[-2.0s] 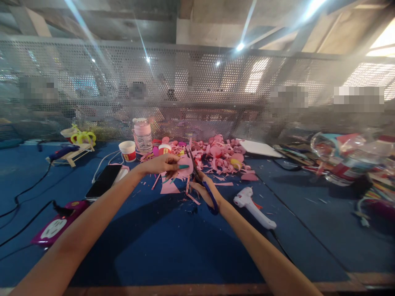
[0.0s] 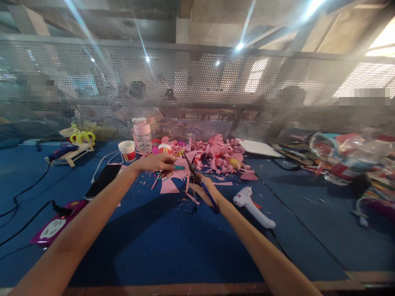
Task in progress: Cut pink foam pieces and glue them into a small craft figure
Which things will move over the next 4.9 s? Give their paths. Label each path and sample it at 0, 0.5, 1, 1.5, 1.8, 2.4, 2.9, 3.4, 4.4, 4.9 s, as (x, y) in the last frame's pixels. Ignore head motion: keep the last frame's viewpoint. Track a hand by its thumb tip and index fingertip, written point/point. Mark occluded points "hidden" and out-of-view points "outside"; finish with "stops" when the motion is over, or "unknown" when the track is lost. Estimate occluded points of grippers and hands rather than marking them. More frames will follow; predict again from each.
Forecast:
blue-handled scissors: (199, 180) (198, 178) (186, 174) (189, 178) (189, 177) (195, 177) stops
round pink foam piece: (181, 168) (182, 164) (174, 159) (175, 161) (175, 160) (180, 161) (180, 164) stops
left hand: (179, 170)/(174, 174) (177, 161)/(172, 167) (172, 158)/(171, 161) (176, 158)/(171, 163) (176, 159)/(173, 163) (180, 162)/(177, 164) stops
right hand: (189, 183)/(191, 183) (188, 179)/(190, 180) (176, 176)/(178, 177) (178, 178)/(182, 178) (178, 178)/(181, 178) (182, 181)/(187, 179) (183, 180)/(185, 178) (184, 180)/(185, 179) (185, 180)/(188, 180) (185, 181)/(188, 181)

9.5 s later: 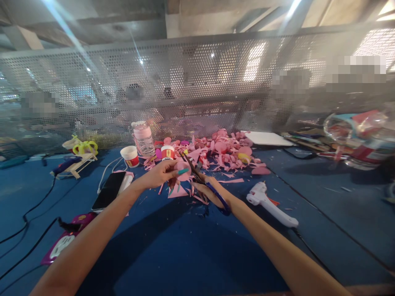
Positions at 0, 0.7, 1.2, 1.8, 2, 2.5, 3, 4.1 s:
left hand: (185, 172)/(186, 172) (185, 172)/(184, 172) (185, 172)/(183, 172) (183, 174)/(178, 174) (181, 174)/(176, 175) (184, 170)/(180, 171) (187, 172)/(186, 171) (187, 173)/(186, 172)
right hand: (190, 182)/(191, 184) (191, 182)/(192, 184) (192, 183)/(193, 184) (192, 183)/(197, 186) (193, 183)/(196, 186) (195, 176)/(198, 181) unknown

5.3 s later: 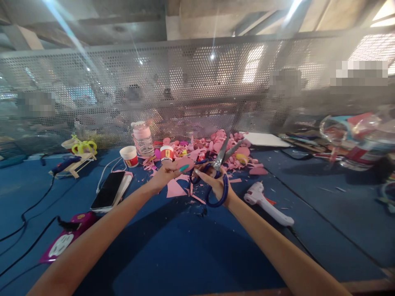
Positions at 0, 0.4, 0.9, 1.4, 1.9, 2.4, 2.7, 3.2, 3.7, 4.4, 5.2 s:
blue-handled scissors: (217, 168) (219, 168) (213, 173) (203, 176) (202, 176) (200, 176) (199, 176) (200, 177) (200, 179) (199, 178) (207, 174)
right hand: (198, 170)/(198, 168) (194, 171)/(203, 170) (197, 172)/(200, 174) (193, 179)/(194, 179) (192, 181)/(193, 180) (193, 179)/(192, 177) (193, 179)/(192, 178) (194, 179)/(194, 180) (195, 179)/(194, 181) (192, 181)/(192, 179) (200, 172)/(201, 181)

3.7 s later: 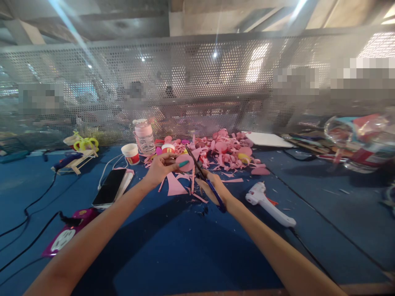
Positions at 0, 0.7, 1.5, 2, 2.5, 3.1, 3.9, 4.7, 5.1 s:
blue-handled scissors: (205, 178) (203, 177) (212, 173) (218, 171) (212, 177) stops
round pink foam piece: (185, 163) (184, 163) (184, 165) (180, 163) (174, 166) (194, 175) (193, 180) (182, 178) (181, 178)
thin pink pencil: (161, 186) (161, 186) (161, 186) (161, 186) (161, 186) (161, 186) (161, 186) (163, 175) (163, 172)
left hand: (184, 165)/(181, 158) (184, 163)/(180, 156) (182, 170)/(181, 158) (183, 177)/(181, 158) (177, 169)/(173, 162) (199, 198)/(197, 175) (194, 208)/(196, 185) (181, 184)/(181, 173) (166, 176)/(163, 177)
right hand: (196, 178)/(196, 179) (193, 180)/(194, 178) (202, 171)/(203, 179) (212, 172)/(215, 172) (209, 177)/(214, 172) (213, 173)/(217, 168) (210, 177)/(207, 170) (204, 183)/(193, 177) (202, 181)/(199, 186)

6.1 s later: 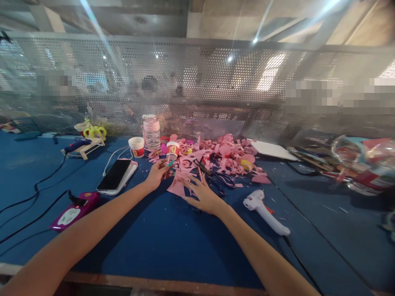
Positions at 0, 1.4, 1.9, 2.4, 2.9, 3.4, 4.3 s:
thin pink pencil: (167, 164) (167, 167) (169, 169) (171, 171) (170, 173) (173, 172) (168, 167)
left hand: (173, 165)/(168, 162) (172, 165)/(165, 164) (173, 165)/(169, 165) (178, 172)/(175, 173) (178, 171)/(176, 174) (179, 173)/(176, 175) (170, 172)/(167, 167)
right hand: (183, 198)/(178, 181) (185, 192)/(179, 176) (199, 178)/(208, 162) (209, 172)/(210, 166) (206, 154)/(210, 149) (218, 147)/(217, 146) (193, 162)/(194, 158)

